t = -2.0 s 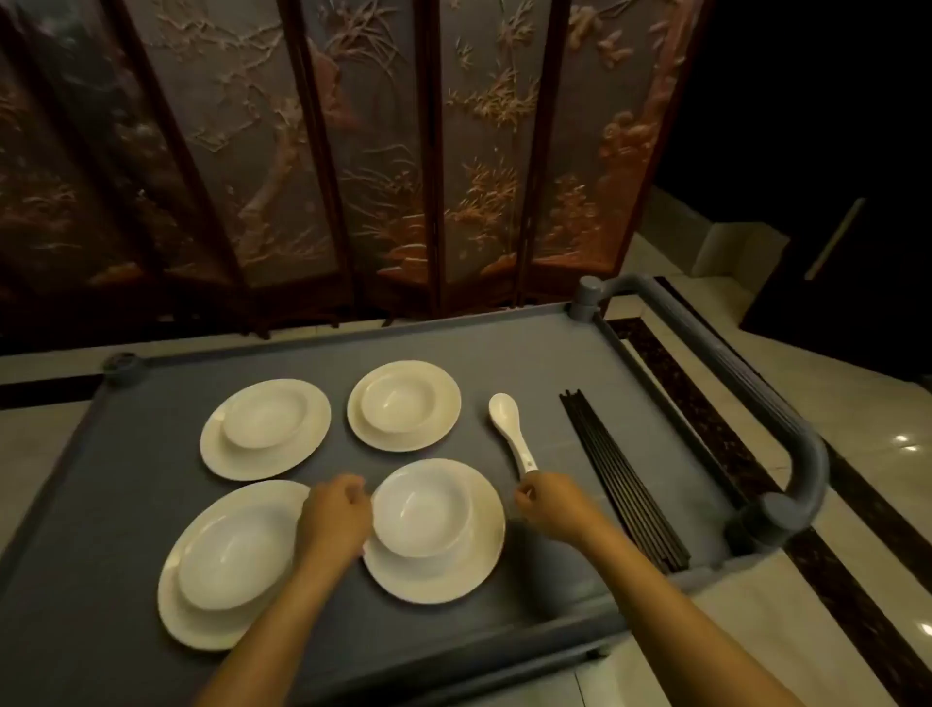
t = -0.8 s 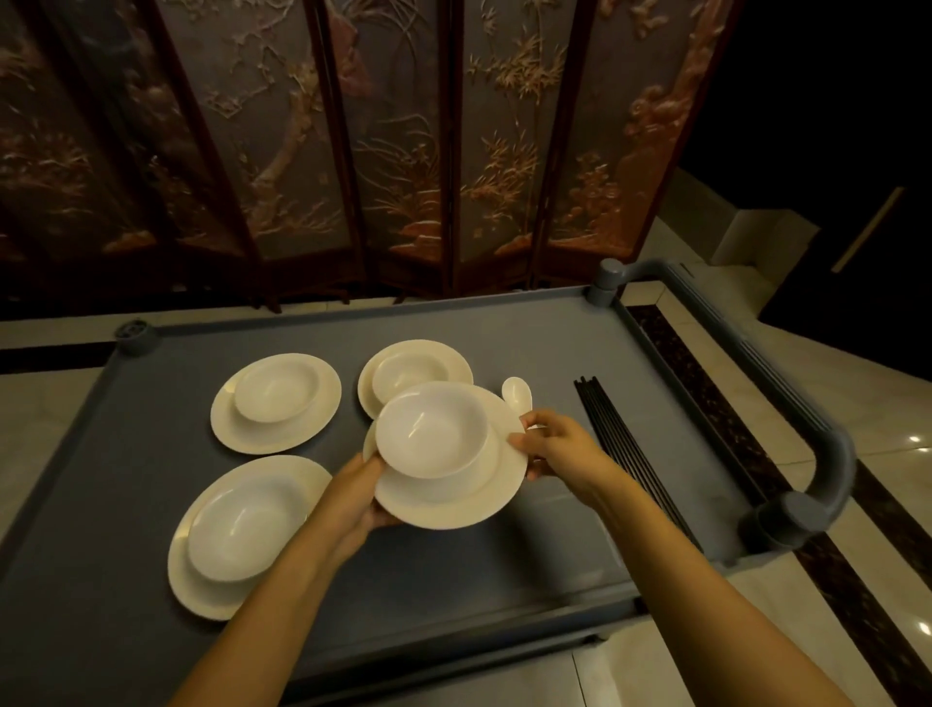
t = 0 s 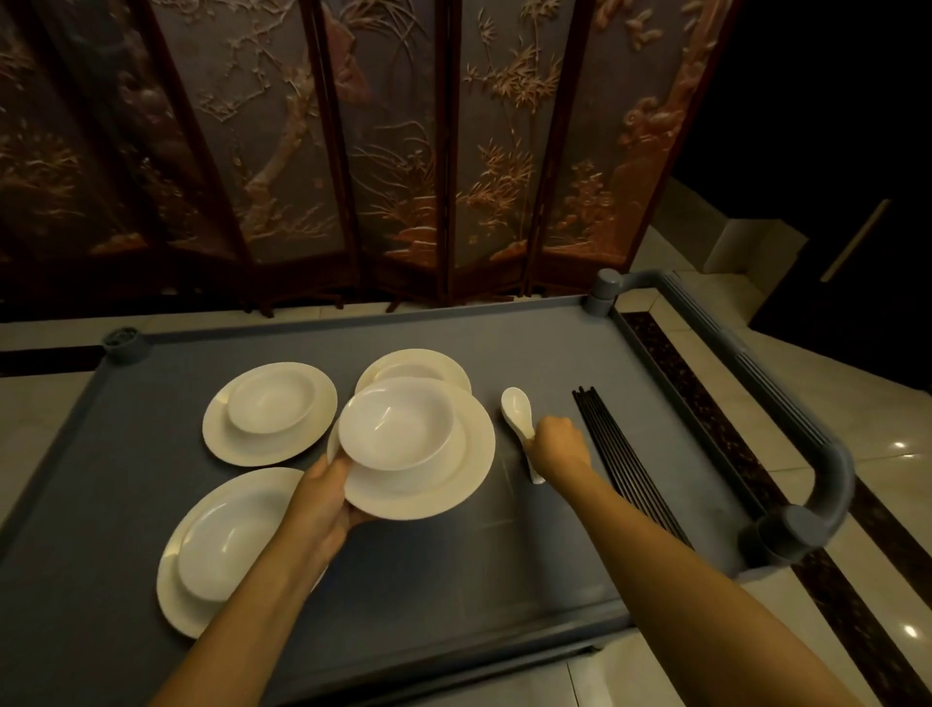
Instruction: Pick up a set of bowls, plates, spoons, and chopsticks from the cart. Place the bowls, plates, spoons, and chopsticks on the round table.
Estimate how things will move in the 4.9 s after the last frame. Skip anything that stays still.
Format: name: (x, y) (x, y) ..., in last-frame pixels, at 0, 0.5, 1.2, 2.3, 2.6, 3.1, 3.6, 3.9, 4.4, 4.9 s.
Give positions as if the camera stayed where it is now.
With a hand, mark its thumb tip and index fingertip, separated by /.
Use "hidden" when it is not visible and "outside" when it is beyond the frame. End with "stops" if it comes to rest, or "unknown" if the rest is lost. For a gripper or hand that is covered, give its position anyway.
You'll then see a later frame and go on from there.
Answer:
white plate: (414, 455) (445, 452) (482, 454) (527, 451) (590, 455) (786, 598) outside outside hidden hidden
white bowl: (396, 426) (424, 420) (460, 423) (504, 417) (576, 417) (793, 544) outside hidden hidden hidden
white soup spoon: (520, 418) (581, 396) (640, 441) (667, 410) (716, 416) outside hidden hidden hidden hidden
pair of black chopsticks: hidden hidden hidden (687, 463) (703, 457) outside outside hidden hidden hidden
left hand: (367, 432)/(365, 410) (395, 428)/(399, 410) (432, 433)/(434, 423) (475, 425)/(481, 412) (542, 419)/(553, 412) (735, 519)/(750, 527) outside outside unknown
right hand: (535, 451)/(542, 444) (593, 424)/(600, 425) (647, 474)/(660, 480) (679, 448)/(675, 458) (700, 448)/(677, 457) outside/(926, 658) outside unknown

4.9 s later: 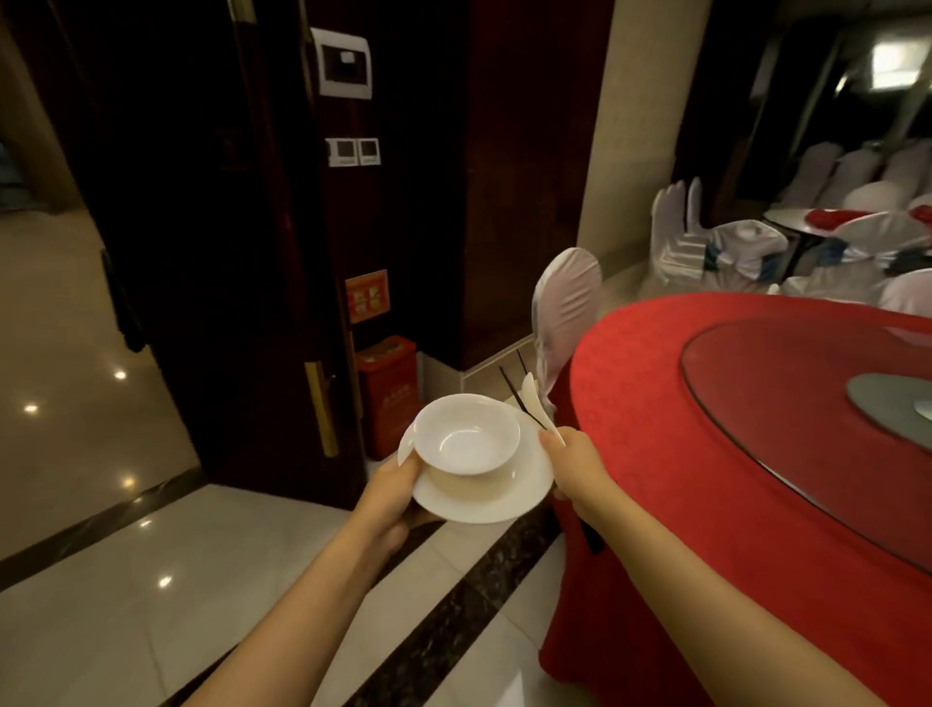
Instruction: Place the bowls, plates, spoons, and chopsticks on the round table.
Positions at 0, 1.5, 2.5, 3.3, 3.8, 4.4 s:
white plate: (478, 469) (574, 261) (639, 294) (632, 321) stops
white bowl: (466, 434) (576, 250) (649, 292) (642, 323) stops
white soup spoon: (537, 404) (607, 245) (670, 296) (650, 331) (651, 321) (651, 320)
pair of black chopsticks: (553, 453) (604, 262) (654, 303) (639, 330) (636, 320) (636, 319)
left hand: (437, 436)/(443, 437) (565, 243)/(568, 250) (638, 288)/(647, 294) (639, 318)/(652, 320) (654, 310)/(659, 317) (652, 304)/(661, 308)
right hand: (544, 430)/(533, 445) (605, 256)/(598, 261) (659, 301)/(653, 304) (638, 329)/(634, 338) (639, 319)/(637, 326) (639, 320)/(638, 323)

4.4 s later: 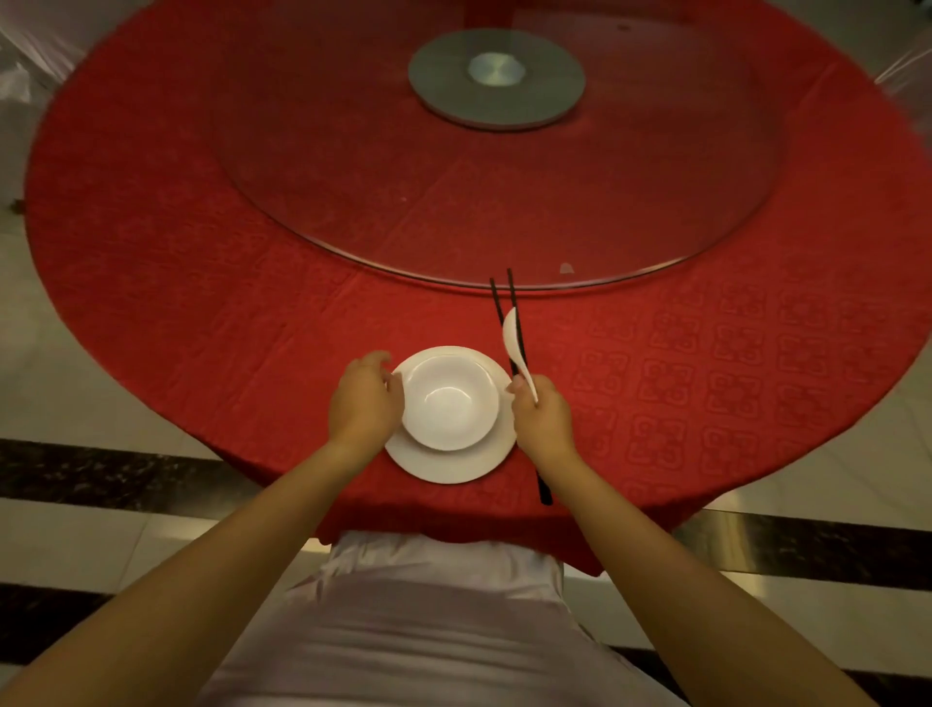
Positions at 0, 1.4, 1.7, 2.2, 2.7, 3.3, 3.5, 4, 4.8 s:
white soup spoon: (517, 348) (513, 345) (514, 350) (511, 353) (529, 342) (537, 364) (514, 359) (471, 403) (460, 404)
pair of black chopsticks: (524, 386) (510, 407) stops
left hand: (389, 372)/(386, 353) (521, 489)/(527, 492) (524, 485)/(528, 492) (510, 486)/(523, 488) (499, 498)/(498, 501) (504, 513)/(507, 510) (464, 499)/(470, 503) (407, 406)/(401, 395) (404, 413)/(409, 398)
right hand: (519, 379)/(507, 388) (522, 367)/(523, 381) (516, 379)/(522, 385) (514, 380)/(520, 389) (539, 364)/(537, 379) (545, 386)/(544, 402) (530, 383)/(524, 382) (493, 406)/(487, 390) (492, 402)/(492, 390)

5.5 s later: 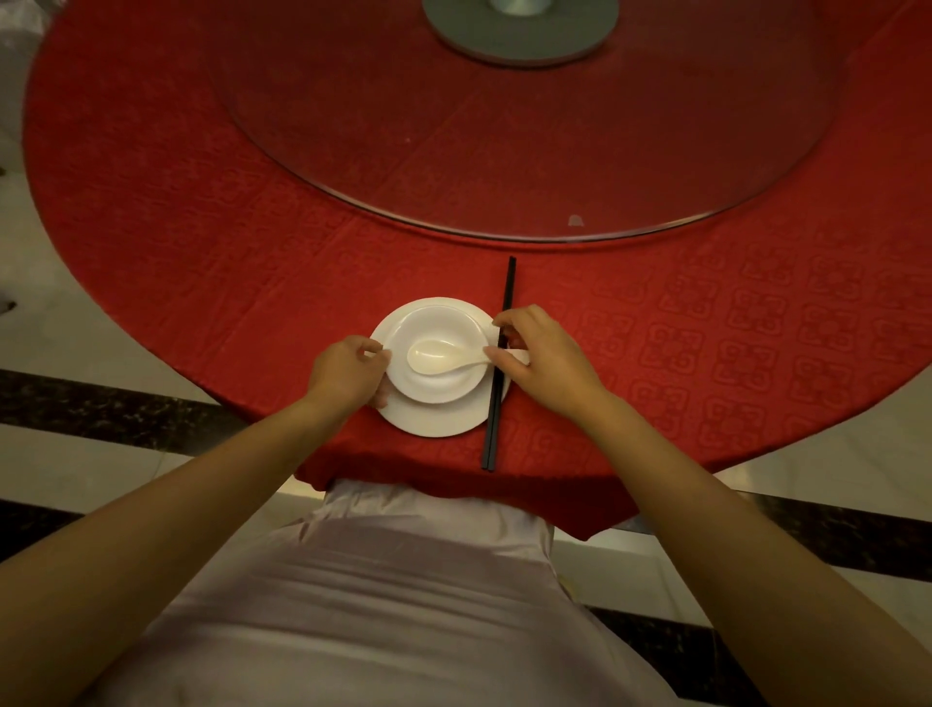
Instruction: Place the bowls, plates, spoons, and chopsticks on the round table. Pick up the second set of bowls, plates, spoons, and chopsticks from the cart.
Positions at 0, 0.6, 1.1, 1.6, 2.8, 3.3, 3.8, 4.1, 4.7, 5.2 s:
left hand: (383, 350)/(380, 348) (597, 299)/(590, 275) (865, 329)/(824, 304) outside outside outside outside outside outside outside
right hand: (490, 348)/(494, 323) (659, 348)/(670, 338) outside outside outside outside outside outside outside outside

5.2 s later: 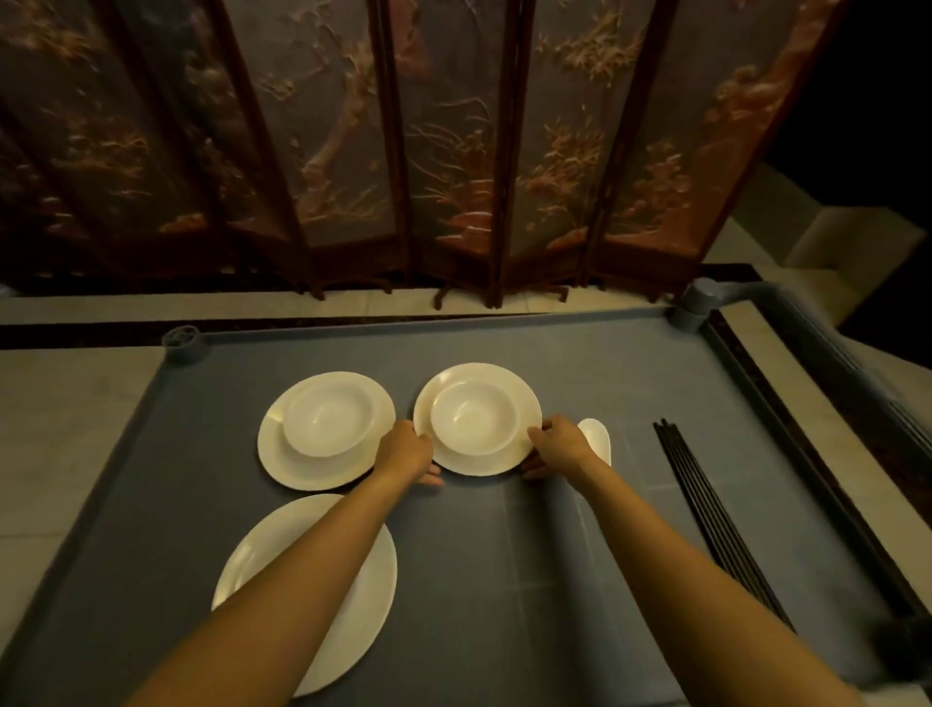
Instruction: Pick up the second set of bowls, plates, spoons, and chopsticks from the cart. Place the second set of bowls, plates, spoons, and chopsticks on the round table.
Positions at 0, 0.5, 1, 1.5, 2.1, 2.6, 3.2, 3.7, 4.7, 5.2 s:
white plate: (478, 421) (479, 423) (501, 403) (522, 382) (525, 386) (570, 388) (610, 403) (619, 411) (816, 478) outside
white bowl: (473, 417) (475, 418) (499, 395) (520, 370) (523, 376) (570, 377) (609, 392) (618, 399) (823, 460) outside
white soup spoon: (596, 442) (596, 442) (596, 442) (596, 442) (593, 458) (740, 476) (730, 516) (715, 503) outside outside
pair of black chopsticks: hidden hidden hidden hidden hidden hidden hidden (735, 523) outside outside
left hand: (427, 434)/(425, 434) (446, 442)/(435, 431) (464, 410)/(460, 395) (491, 378)/(488, 361) (493, 383)/(488, 367) (535, 383)/(532, 369) (573, 394)/(574, 382) (581, 401)/(582, 389) (761, 449)/(764, 433) outside
right hand: (530, 430)/(528, 433) (528, 435)/(529, 434) (561, 422)/(560, 419) (612, 384)/(600, 412) (600, 470)/(613, 463) (751, 508)/(754, 520) (744, 553)/(753, 550) (731, 543)/(737, 535) outside outside

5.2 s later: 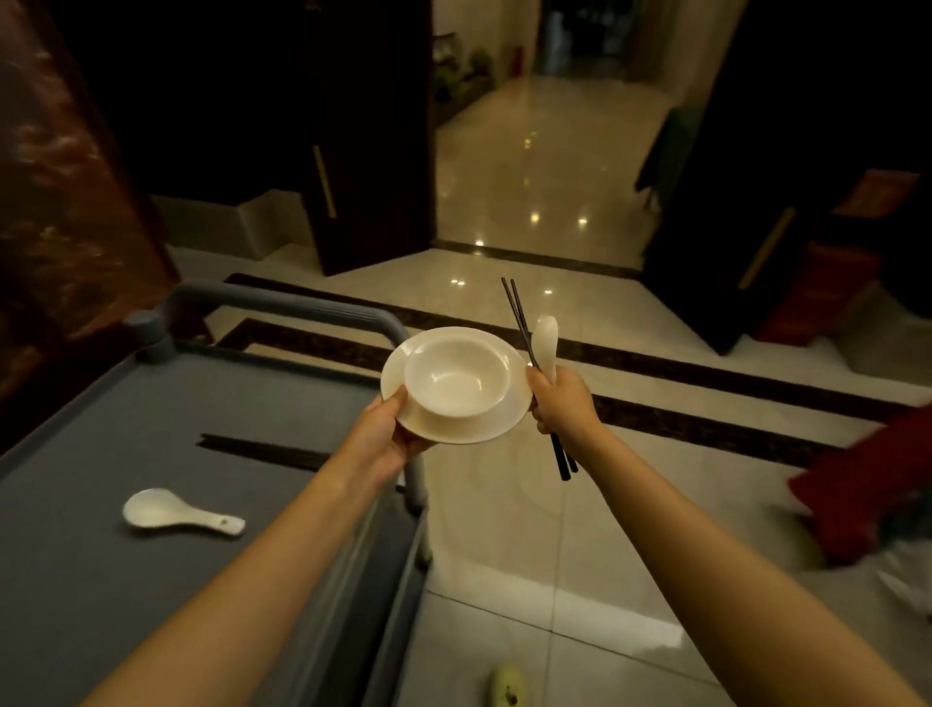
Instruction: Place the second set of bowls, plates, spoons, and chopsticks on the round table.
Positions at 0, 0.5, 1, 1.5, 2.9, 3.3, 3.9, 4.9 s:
white plate: (456, 388) (716, 392) outside outside outside outside stops
white bowl: (457, 376) (714, 381) outside outside outside outside outside outside
white soup spoon: (546, 347) (840, 386) outside outside outside outside outside outside
pair of black chopsticks: (539, 379) (816, 421) outside outside outside outside outside outside
left hand: (415, 382)/(420, 375) (668, 373)/(658, 373) outside outside outside outside outside outside
right hand: (524, 367)/(521, 381) (799, 412)/(792, 415) outside outside outside outside outside outside

